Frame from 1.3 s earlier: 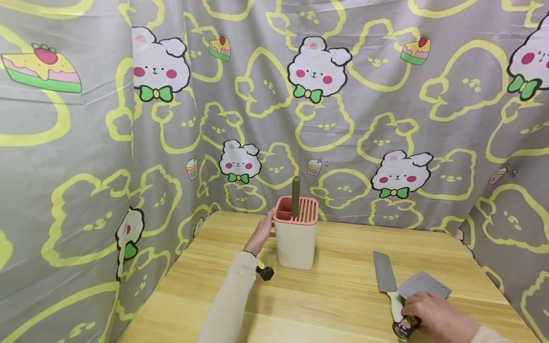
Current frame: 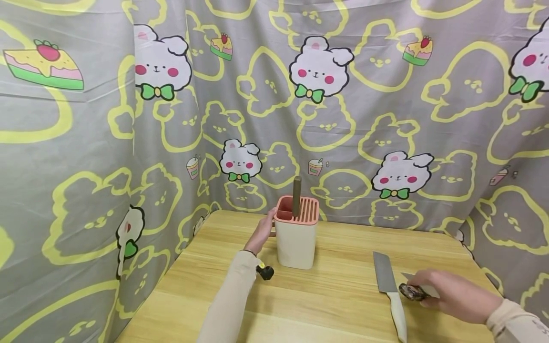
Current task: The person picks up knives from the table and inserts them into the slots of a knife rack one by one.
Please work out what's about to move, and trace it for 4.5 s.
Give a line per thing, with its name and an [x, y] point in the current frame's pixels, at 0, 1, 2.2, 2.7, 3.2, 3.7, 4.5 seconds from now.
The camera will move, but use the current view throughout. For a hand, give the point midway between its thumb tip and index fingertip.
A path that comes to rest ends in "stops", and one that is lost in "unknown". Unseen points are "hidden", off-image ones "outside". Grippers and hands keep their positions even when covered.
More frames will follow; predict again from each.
cleaver with dark patterned handle: [420, 291] [431, 287] [417, 279] [411, 264] [406, 252] [400, 242] [382, 223]
right hand: [418, 301] [424, 286] [421, 265] [419, 250] [415, 237] [408, 227] [387, 206]

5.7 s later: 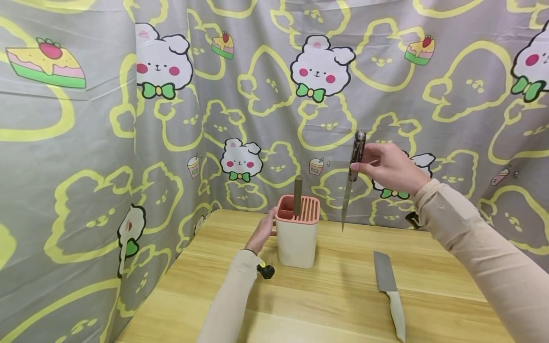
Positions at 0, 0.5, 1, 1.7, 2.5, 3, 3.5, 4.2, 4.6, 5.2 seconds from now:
cleaver with dark patterned handle: [350, 183] [337, 175] [324, 170] [315, 168] [307, 174] [307, 183] [307, 191] [305, 194] [305, 197] [305, 200]
right hand: [354, 167] [337, 157] [324, 152] [314, 150] [305, 160] [305, 169] [307, 181] [303, 195] [304, 201] [304, 204]

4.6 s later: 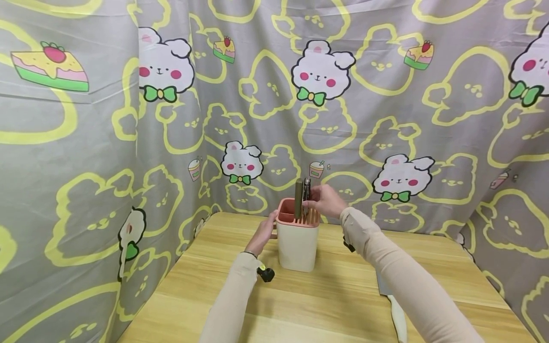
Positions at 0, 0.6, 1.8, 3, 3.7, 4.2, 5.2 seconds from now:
right hand: [305, 204] [305, 206] [360, 229] [416, 289] [417, 303] [416, 308] [407, 310]

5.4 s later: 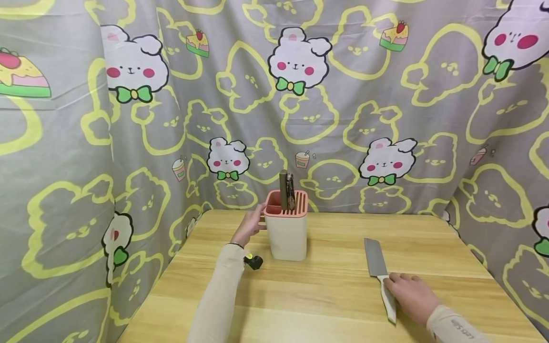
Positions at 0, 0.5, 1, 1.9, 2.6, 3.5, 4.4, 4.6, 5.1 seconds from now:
knife with white handle: [379, 272] [379, 273] [374, 273] [367, 274] [361, 270] [349, 272] [340, 254] [336, 246] [339, 222]
right hand: [393, 293] [389, 299] [383, 301] [370, 302] [360, 294] [344, 278] [338, 242] [339, 231] [343, 205]

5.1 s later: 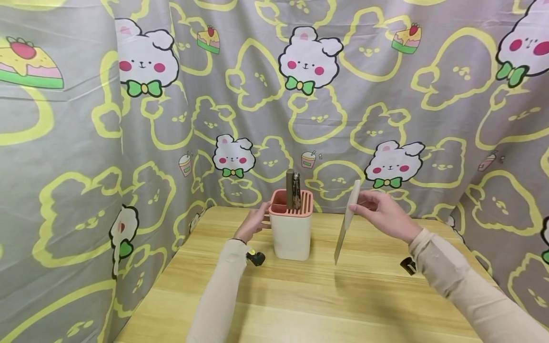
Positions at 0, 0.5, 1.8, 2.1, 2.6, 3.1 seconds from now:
knife with white handle: [346, 223] [345, 202] [322, 166] [317, 167] [310, 175] [308, 185]
right hand: [351, 206] [349, 182] [325, 148] [318, 149] [310, 158] [307, 169]

